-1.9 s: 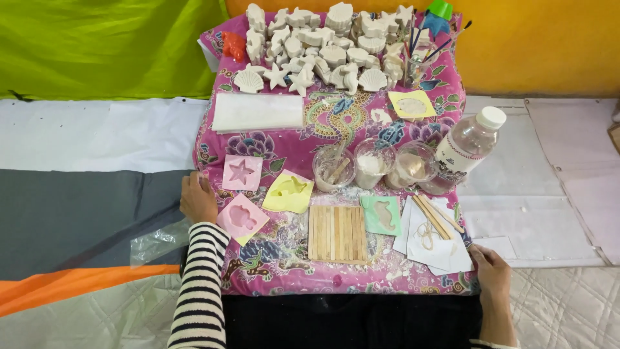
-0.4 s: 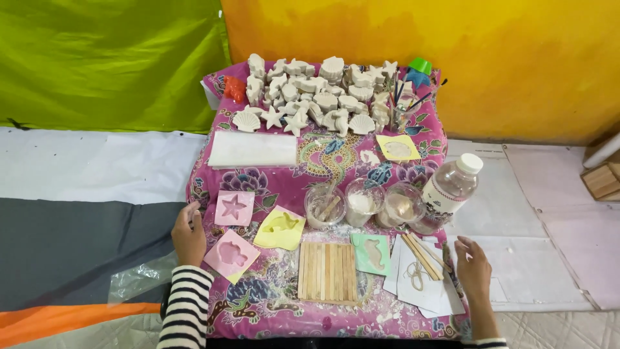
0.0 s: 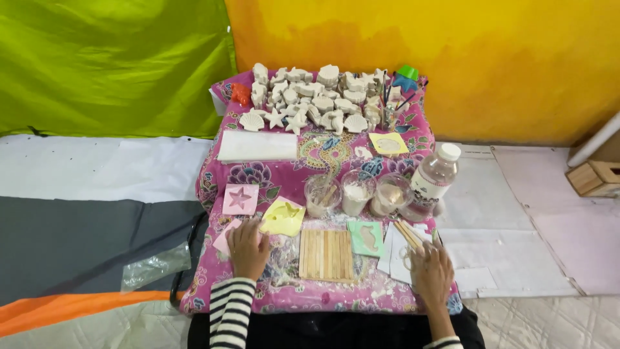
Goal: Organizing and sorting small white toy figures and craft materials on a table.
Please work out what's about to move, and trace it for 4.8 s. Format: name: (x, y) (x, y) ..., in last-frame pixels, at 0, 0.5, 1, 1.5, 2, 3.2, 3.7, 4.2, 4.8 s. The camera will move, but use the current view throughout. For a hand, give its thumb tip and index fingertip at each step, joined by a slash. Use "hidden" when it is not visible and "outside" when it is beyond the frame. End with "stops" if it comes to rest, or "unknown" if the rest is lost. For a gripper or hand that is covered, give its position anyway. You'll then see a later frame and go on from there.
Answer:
green silicone mold: (366, 238) (366, 238) (366, 238) (366, 238) (366, 238) (366, 238) (375, 244) (315, 248) (313, 251)
white plaster seahorse: (369, 238) (369, 238) (369, 238) (369, 238) (369, 238) (369, 238) (378, 244) (320, 248) (317, 251)
left hand: (267, 234)/(261, 219) (267, 234)/(261, 221) (267, 233)/(262, 219) (268, 235)/(267, 224) (280, 261)/(282, 247) (314, 275)/(312, 257) (317, 277)/(316, 258) (318, 260)/(312, 257) (312, 256)/(311, 262)
right hand: (413, 254)/(426, 243) (411, 253)/(423, 248) (411, 249)/(421, 245) (417, 249)/(422, 242) (361, 253)/(363, 249) (379, 256)/(383, 255) (392, 257)/(394, 259) (335, 258)/(334, 258) (332, 259)/(330, 260)

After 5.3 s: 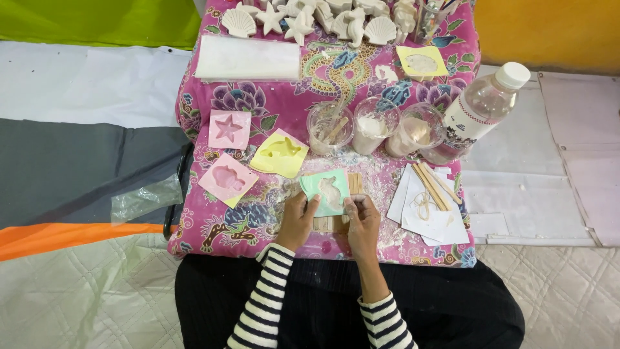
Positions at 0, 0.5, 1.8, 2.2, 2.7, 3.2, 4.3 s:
green silicone mold: (325, 193) (327, 193) (328, 190) (329, 198) (330, 199) (330, 196) (335, 181)
white plaster seahorse: (330, 193) (332, 192) (332, 190) (332, 198) (333, 199) (334, 196) (341, 180)
left hand: (315, 194)/(318, 207) (314, 182)/(321, 190) (321, 180)/(320, 182) (321, 180)/(320, 191) (322, 181)/(319, 192) (321, 180)/(320, 189) (331, 188)/(331, 178)
right hand: (348, 199)/(344, 203) (348, 193)/(344, 198) (351, 188)/(347, 192) (347, 188)/(344, 192) (352, 187)/(349, 192) (349, 185)/(347, 190) (355, 169)/(352, 169)

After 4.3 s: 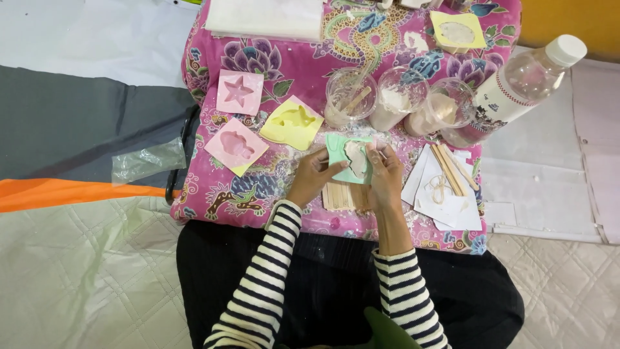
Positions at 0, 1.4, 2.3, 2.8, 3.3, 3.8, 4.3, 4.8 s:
green silicone mold: (350, 159) (345, 153) (345, 154) (342, 155) (340, 155) (340, 154) (328, 157) (334, 155)
left hand: (346, 166)/(346, 155) (341, 158)/(340, 153) (345, 161)/(343, 156) (344, 163)/(341, 161) (344, 166)/(341, 167) (344, 163)/(341, 162) (328, 150)/(332, 146) (330, 148)/(329, 141)
right hand: (372, 147)/(368, 147) (371, 161)/(368, 162) (367, 165)/(365, 160) (375, 170)/(367, 153) (346, 167)/(365, 155) (347, 169)/(364, 159) (336, 171)/(354, 158) (355, 164)/(362, 157)

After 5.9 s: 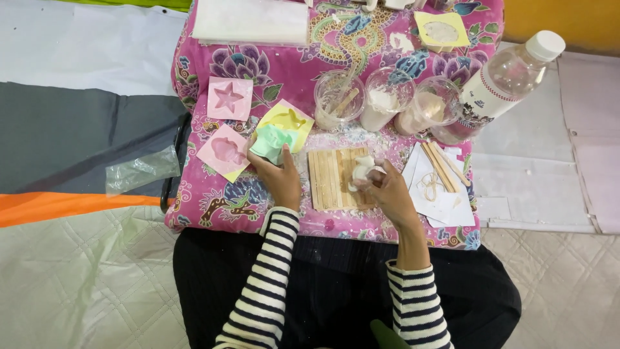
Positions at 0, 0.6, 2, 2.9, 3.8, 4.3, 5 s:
white plaster seahorse: (363, 171) (348, 166) (348, 154) (333, 150) (344, 168) stops
plaster-coated scraping stick: (452, 165) (452, 165) (452, 165) (450, 152) (364, 175) (367, 168) (377, 167)
left hand: (287, 144)/(254, 140) (286, 147)/(245, 134) (354, 166)/(349, 153) (329, 152)/(337, 152) (354, 175)/(342, 161) (353, 174)/(339, 161) (352, 172)/(338, 160)
right hand: (353, 184)/(364, 160) (349, 182)/(355, 164) (368, 174)/(371, 160) (451, 166)/(453, 165) (359, 179)/(359, 183) (372, 178)/(366, 179) (376, 178)/(376, 173)

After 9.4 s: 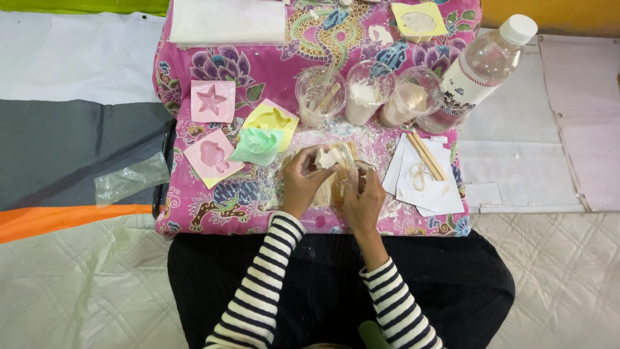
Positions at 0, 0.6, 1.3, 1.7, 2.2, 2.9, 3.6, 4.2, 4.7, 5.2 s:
white plaster seahorse: (328, 158) (332, 155) (338, 155) (338, 155) (335, 155) (317, 149) (311, 147) (312, 148) (311, 144) (320, 152)
popsicle-stick board: (328, 177) (328, 177) (328, 177) (328, 177) (328, 177) (328, 177) (328, 177) (395, 157) (374, 169) (374, 162)
plaster-coated scraping stick: (350, 163) (350, 165) (359, 165) (358, 165) (356, 166) (379, 160) (385, 168) (402, 190) hidden hidden
left hand: (336, 168)/(324, 148) (330, 161)/(324, 145) (324, 157)/(326, 152) (327, 159)/(328, 150) (329, 162)/(332, 155) (313, 155)/(316, 151) (306, 153)/(310, 144) (309, 154)/(311, 144) (315, 155)/(313, 151) (316, 156)/(314, 152)
right hand: (352, 170)/(355, 166) (334, 174)/(344, 180) (342, 171)/(346, 166) (340, 173)/(343, 166) (340, 176)/(345, 165) (383, 169)/(381, 169) (355, 182)/(360, 173) (427, 165)/(434, 156) (413, 171)/(412, 160) (401, 172)/(410, 156)

